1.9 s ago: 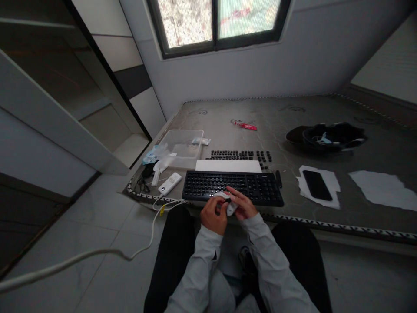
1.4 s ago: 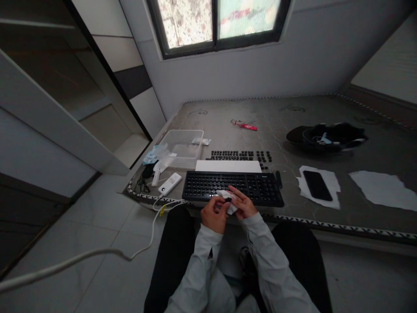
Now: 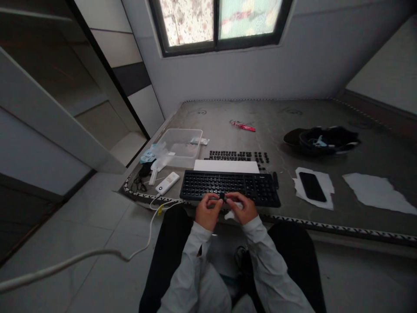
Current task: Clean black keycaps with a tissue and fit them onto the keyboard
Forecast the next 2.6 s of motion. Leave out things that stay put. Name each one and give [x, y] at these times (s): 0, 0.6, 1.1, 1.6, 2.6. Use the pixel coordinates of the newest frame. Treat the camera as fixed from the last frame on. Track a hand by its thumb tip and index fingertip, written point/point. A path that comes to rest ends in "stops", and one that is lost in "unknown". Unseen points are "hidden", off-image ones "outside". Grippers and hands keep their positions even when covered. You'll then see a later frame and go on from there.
white tissue: [231, 213] [238, 214] [270, 207] stops
black keycap: [222, 197] [230, 198] [268, 194] [263, 196] [264, 198]
left hand: [223, 199]/[219, 199] [222, 198]/[225, 197] [227, 201]/[229, 202] stops
right hand: [229, 200]/[226, 196] [235, 199]/[233, 198] [271, 194]/[271, 193] [266, 195]/[268, 196] [267, 197]/[269, 198]

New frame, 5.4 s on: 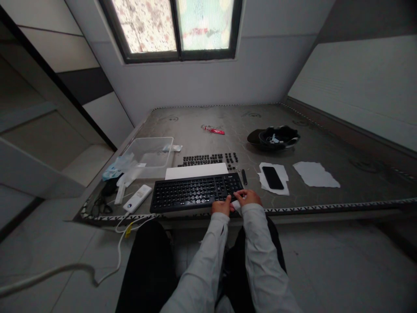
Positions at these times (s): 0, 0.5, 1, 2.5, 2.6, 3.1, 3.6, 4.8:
left hand: [230, 195]/[233, 207] [229, 196]/[233, 207] [229, 196]/[233, 207] [231, 199]/[230, 193] stops

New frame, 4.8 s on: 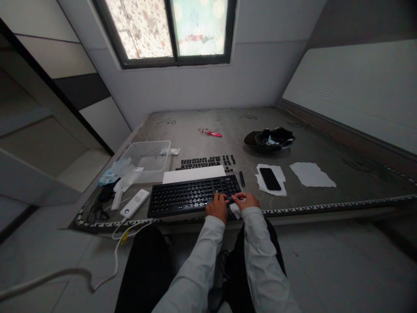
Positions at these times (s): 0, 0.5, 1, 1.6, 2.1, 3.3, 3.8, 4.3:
white tissue: [235, 209] [234, 209] [238, 205] [209, 200] [208, 190] [192, 182] [189, 181] [186, 179]
black keycap: hidden hidden hidden hidden hidden [233, 161] [227, 154] hidden
left hand: [229, 202]/[227, 198] [228, 199]/[226, 199] [223, 197]/[223, 198] [207, 197]/[207, 199] [199, 182]/[200, 188] [188, 173]/[191, 176] [184, 172]/[187, 175] [170, 174]/[187, 175]
right hand: [233, 197]/[235, 198] [234, 198]/[241, 192] [239, 192]/[246, 189] [213, 201]/[214, 190] unknown

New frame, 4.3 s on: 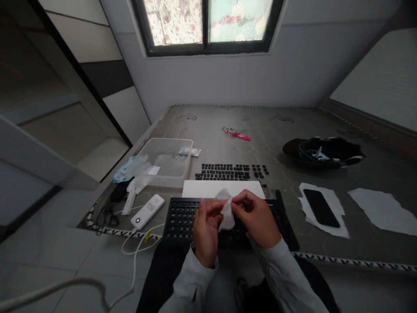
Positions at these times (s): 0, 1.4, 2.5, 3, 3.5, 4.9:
white tissue: [225, 210] [229, 205] [234, 215] [241, 215] [232, 210] [232, 210]
left hand: [204, 199]/[226, 202] [226, 200]/[228, 195] [223, 205]/[230, 202] [225, 203]/[225, 200] [222, 201]/[224, 198] [228, 200]/[224, 200]
right hand: [229, 203]/[234, 205] [238, 197]/[232, 195] [231, 203]/[232, 200] [236, 197]/[229, 190] [230, 198]/[223, 194] [228, 205]/[224, 199]

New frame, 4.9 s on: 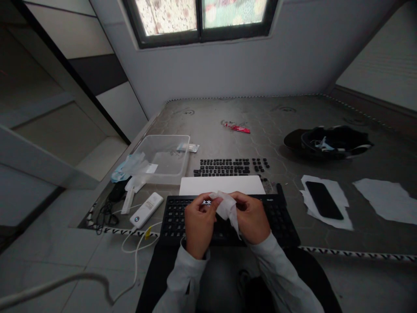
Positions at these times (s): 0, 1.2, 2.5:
right hand: [223, 203]/[218, 197] [226, 197]/[224, 194] [231, 192]/[229, 192]

